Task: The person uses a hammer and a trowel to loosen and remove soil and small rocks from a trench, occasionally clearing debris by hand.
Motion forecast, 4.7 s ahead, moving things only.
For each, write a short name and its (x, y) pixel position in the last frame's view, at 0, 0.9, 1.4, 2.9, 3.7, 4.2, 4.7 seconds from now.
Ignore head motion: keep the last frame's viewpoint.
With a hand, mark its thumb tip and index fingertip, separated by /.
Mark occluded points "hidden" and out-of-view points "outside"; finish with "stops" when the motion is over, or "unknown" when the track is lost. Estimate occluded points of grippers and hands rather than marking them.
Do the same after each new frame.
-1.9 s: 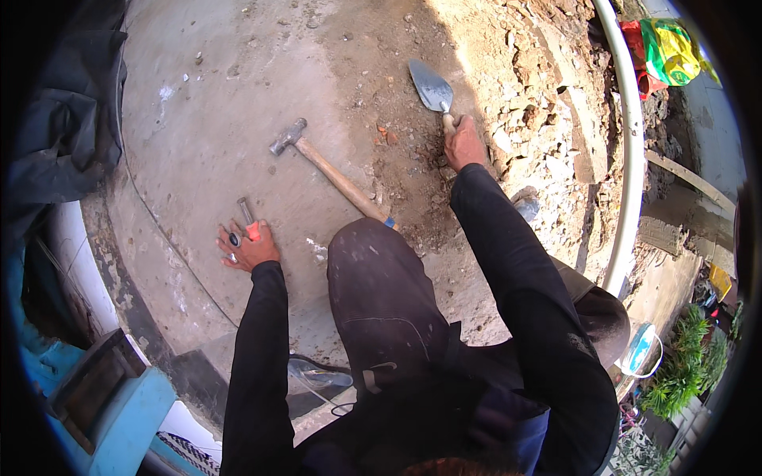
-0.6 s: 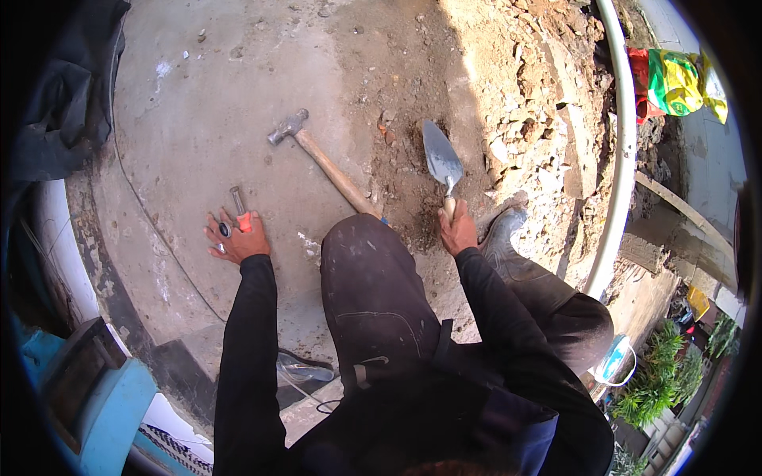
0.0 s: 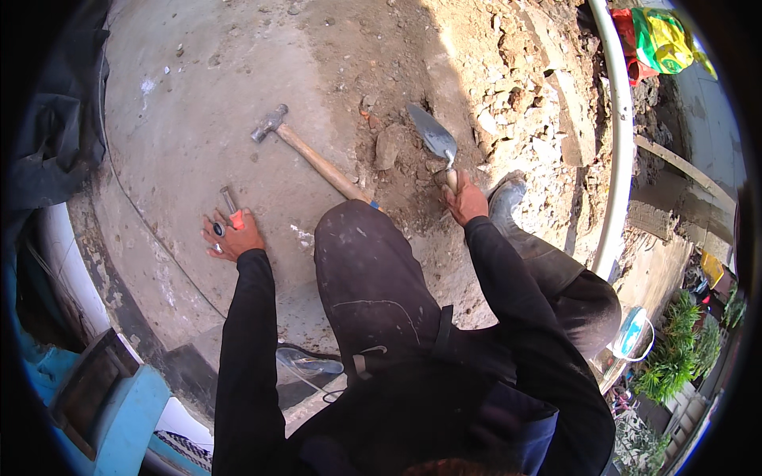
steel trowel with wooden handle: (439, 143) (462, 134) (477, 128) (404, 182) (429, 177) (467, 158) (435, 161)
large brown rock: (388, 146) (451, 99) hidden hidden hidden hidden hidden
right hand: (449, 187)/(461, 174) (444, 109)/(457, 81) (436, 163)/(430, 156) (424, 207)/(436, 204) (420, 213)/(430, 210) (460, 203)/(472, 197) (428, 202)/(439, 192)

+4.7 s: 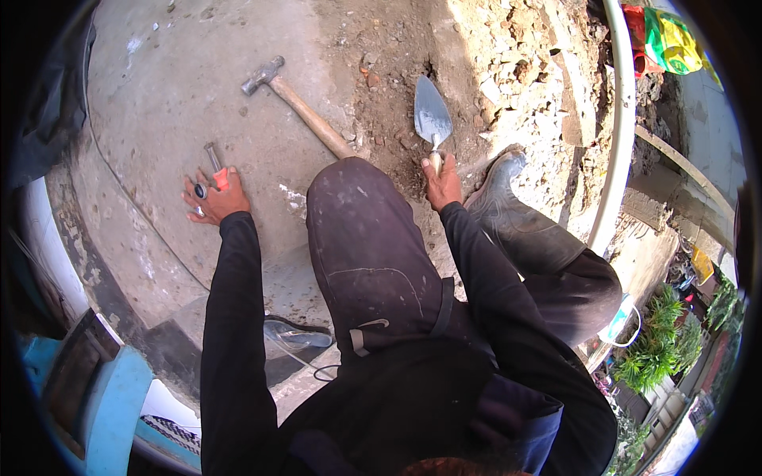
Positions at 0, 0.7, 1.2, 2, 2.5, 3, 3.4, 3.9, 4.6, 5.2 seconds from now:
steel trowel with wooden handle: (433, 125) (425, 192) (418, 182) (387, 148) (372, 109) (366, 101) (408, 46) (372, 30) (483, 86) (483, 86)
hammer with wooden handle: (300, 108) (300, 108) (300, 108) (300, 108) (300, 108) (300, 108) (300, 108) (300, 108) (299, 106) (387, 53)
right hand: (425, 166)/(437, 157) (438, 211)/(448, 212) (435, 199)/(446, 199) (407, 162)/(407, 170) (383, 113)/(378, 128) (387, 110)/(382, 130) (414, 76)/(413, 68) (382, 56)/(392, 58) (335, 157)/(348, 140) (391, 93)/(405, 66)

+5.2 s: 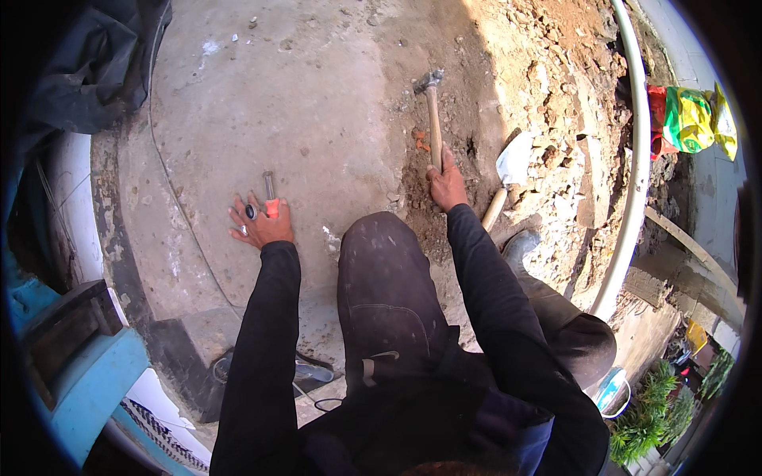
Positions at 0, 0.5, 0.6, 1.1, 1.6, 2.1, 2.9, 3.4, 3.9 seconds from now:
hammer with wooden handle: (435, 127) (500, 114) (517, 80) (483, 111) (438, 158) (449, 166) (485, 142) (451, 139) (439, 157)
right hand: (432, 164)/(447, 141) (491, 176)/(504, 156) (485, 144)/(503, 125) (471, 169)/(468, 163) (437, 183)/(434, 198) (452, 192)/(454, 201) (480, 179)/(474, 189) (457, 173)/(467, 185) (449, 183)/(456, 187)

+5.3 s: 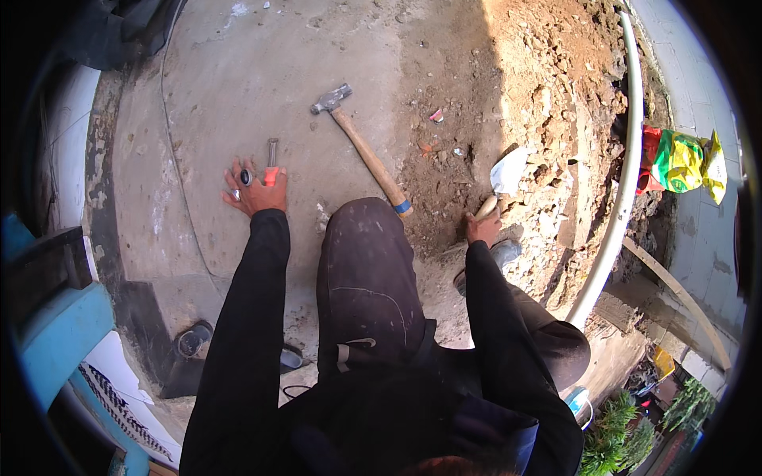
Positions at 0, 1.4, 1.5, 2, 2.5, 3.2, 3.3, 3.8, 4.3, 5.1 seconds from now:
steel trowel with wooden handle: (504, 182) (454, 176) (456, 191) (458, 185) (443, 166) (435, 133) (439, 140) (478, 119) (548, 144) (486, 175)
right hand: (468, 213)/(499, 208) (463, 204)/(461, 208) (468, 209)/(476, 209) (471, 205)/(476, 201) (458, 186)/(456, 187) (442, 153)/(430, 165) (445, 159)/(449, 162) (488, 140)/(486, 149) (552, 163)/(547, 170) (490, 200)/(493, 205)

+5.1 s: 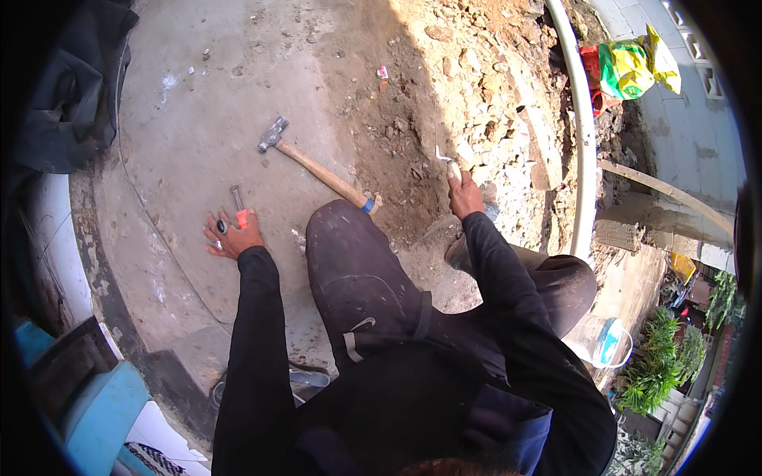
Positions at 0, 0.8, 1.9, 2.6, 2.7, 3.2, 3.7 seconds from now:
steel trowel with wooden handle: (439, 151) (407, 177) (404, 181) (410, 141) (424, 125) (383, 94) (381, 82)
right hand: (450, 173)/(456, 177) (429, 196)/(438, 195) (421, 201)/(423, 207) (429, 154)/(441, 157) (447, 138)/(459, 146) (410, 113)/(419, 114) (407, 93)/(415, 84)

